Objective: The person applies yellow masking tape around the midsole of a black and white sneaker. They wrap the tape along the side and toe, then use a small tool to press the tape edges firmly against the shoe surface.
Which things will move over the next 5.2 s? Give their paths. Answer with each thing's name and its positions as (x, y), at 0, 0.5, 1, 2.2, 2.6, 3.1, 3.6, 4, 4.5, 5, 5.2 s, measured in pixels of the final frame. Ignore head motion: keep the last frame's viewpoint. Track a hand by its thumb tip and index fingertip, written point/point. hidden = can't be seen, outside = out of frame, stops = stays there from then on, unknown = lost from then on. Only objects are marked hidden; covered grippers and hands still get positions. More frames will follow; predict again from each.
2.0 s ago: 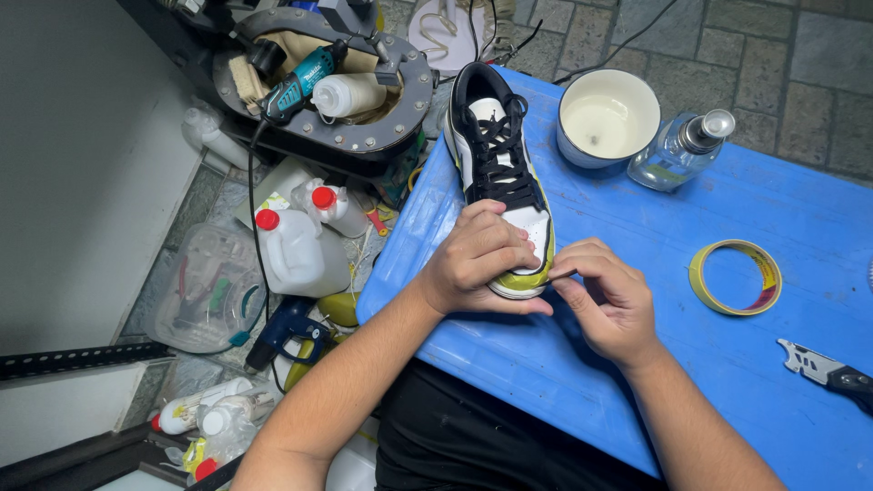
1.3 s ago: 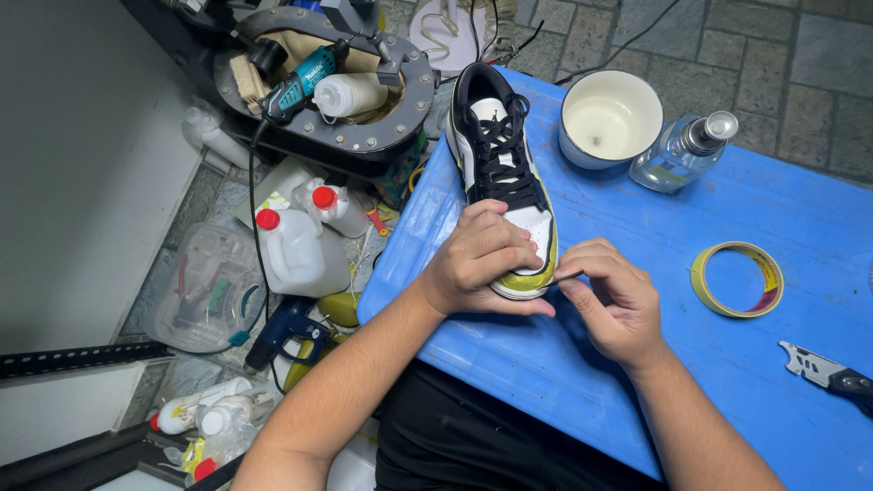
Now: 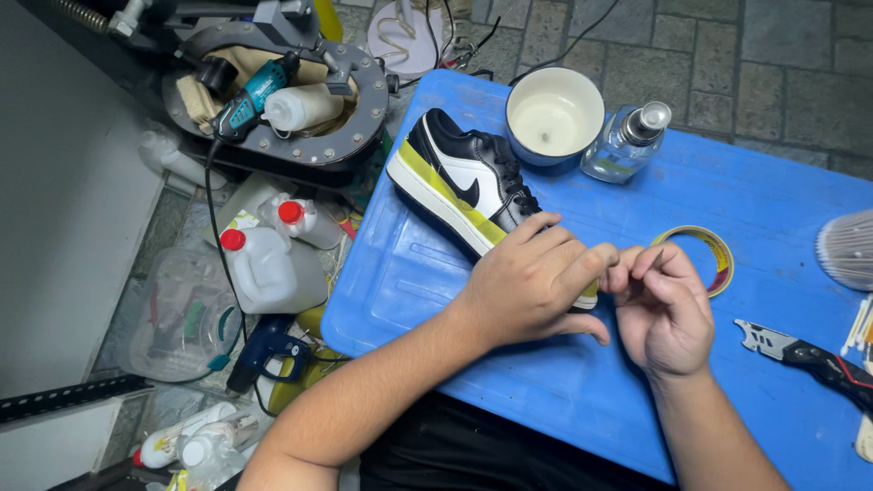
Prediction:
black and white sneaker: (484, 202) (499, 224) stops
small flat metal blade: (602, 269) (656, 264) (624, 256) (633, 266) (636, 266) (631, 268) (629, 264) (635, 270) stops
left hand: (603, 348)/(614, 259) (549, 255)/(573, 231) (580, 278)/(584, 224) (584, 296)/(580, 231) stops
right hand: (655, 276)/(643, 276) (658, 271)/(654, 269) (612, 269)/(619, 259) (625, 277)/(628, 265) (630, 278)/(634, 267) (623, 279)/(628, 269) (620, 275)/(630, 266) (625, 279)/(636, 272) (622, 280)/(633, 271) stops

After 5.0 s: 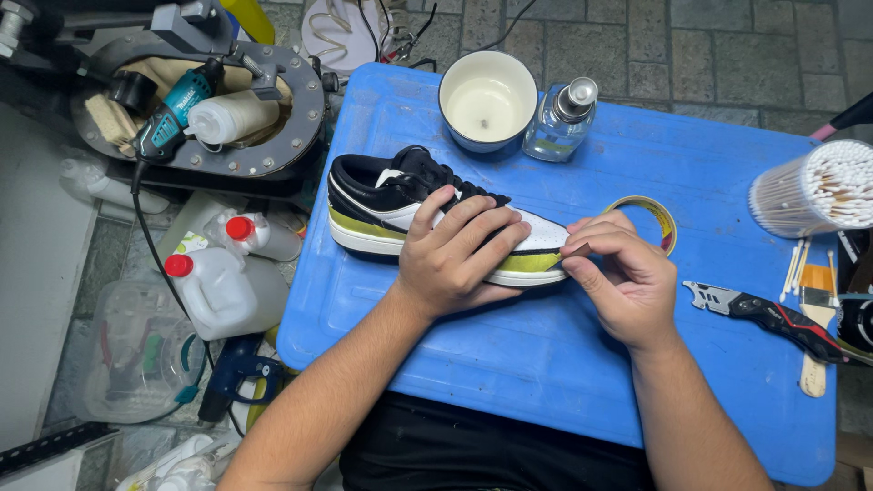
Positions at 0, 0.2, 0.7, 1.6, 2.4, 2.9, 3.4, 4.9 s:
black and white sneaker: (446, 221) (446, 222) (446, 222) (449, 222) (450, 222) (451, 222) (475, 215) (512, 208)
small flat metal blade: (574, 254) (573, 254) (580, 251) (587, 246) (590, 243) (597, 235) (670, 211) (603, 228)
left hand: (535, 283)/(521, 223) (534, 283)/(521, 223) (533, 285)/(520, 223) (533, 289)/(521, 227) (533, 287)/(521, 228) (534, 285)/(520, 223) (566, 252)/(551, 181) (520, 256)/(547, 208)
right hand: (564, 263)/(574, 253) (563, 262)/(573, 253) (571, 259)/(574, 247) (585, 255)/(582, 246) (592, 241)/(589, 237) (610, 225)/(608, 221) (671, 207)/(670, 204) (594, 236)/(611, 221)

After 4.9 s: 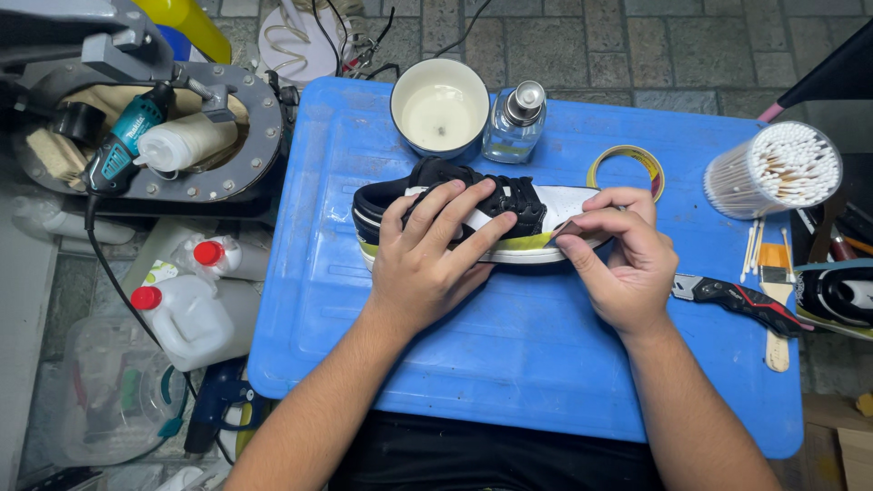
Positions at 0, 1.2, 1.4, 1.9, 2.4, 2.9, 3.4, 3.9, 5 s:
small flat metal blade: (569, 230) (579, 231) (580, 230) (581, 234) (580, 234) (581, 237) (579, 237) (577, 236) (586, 236)
right hand: (561, 239)/(576, 224) (573, 240)/(589, 224) (575, 238)/(593, 223) (579, 240)/(595, 226) (578, 241)/(595, 226) (576, 240)/(594, 228) (575, 242)/(592, 229) (572, 240)/(591, 232) (581, 241)/(601, 231)

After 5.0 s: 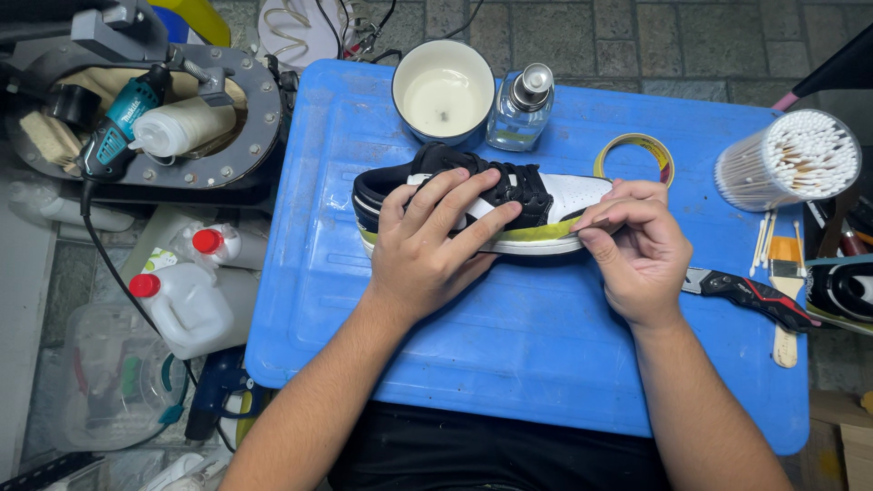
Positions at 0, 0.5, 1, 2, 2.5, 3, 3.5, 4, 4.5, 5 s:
black and white sneaker: (480, 206) (481, 206) (483, 202) (484, 202) (486, 203) (487, 202) (487, 202) (490, 201) (491, 200) (484, 237)
small flat metal blade: (591, 226) (589, 222) (590, 220) (564, 231) (562, 230) (601, 222) (592, 222) (604, 218) (606, 214) (650, 187)
left hand: (495, 251)/(516, 207) (495, 250)/(516, 206) (494, 256)/(512, 205) (485, 258)/(503, 192) (485, 258)/(503, 190) (482, 256)/(500, 192) (483, 256)/(501, 192) (484, 257)/(502, 193) (488, 254)/(502, 191) (455, 273)/(487, 242)
right hand: (584, 231)/(605, 221) (581, 227)/(602, 216) (580, 225)/(602, 216) (557, 228)/(572, 224) (556, 227)/(570, 223) (590, 223)/(616, 219) (585, 224)/(604, 214) (597, 222)/(618, 209) (600, 217)/(619, 203) (652, 189)/(678, 171)

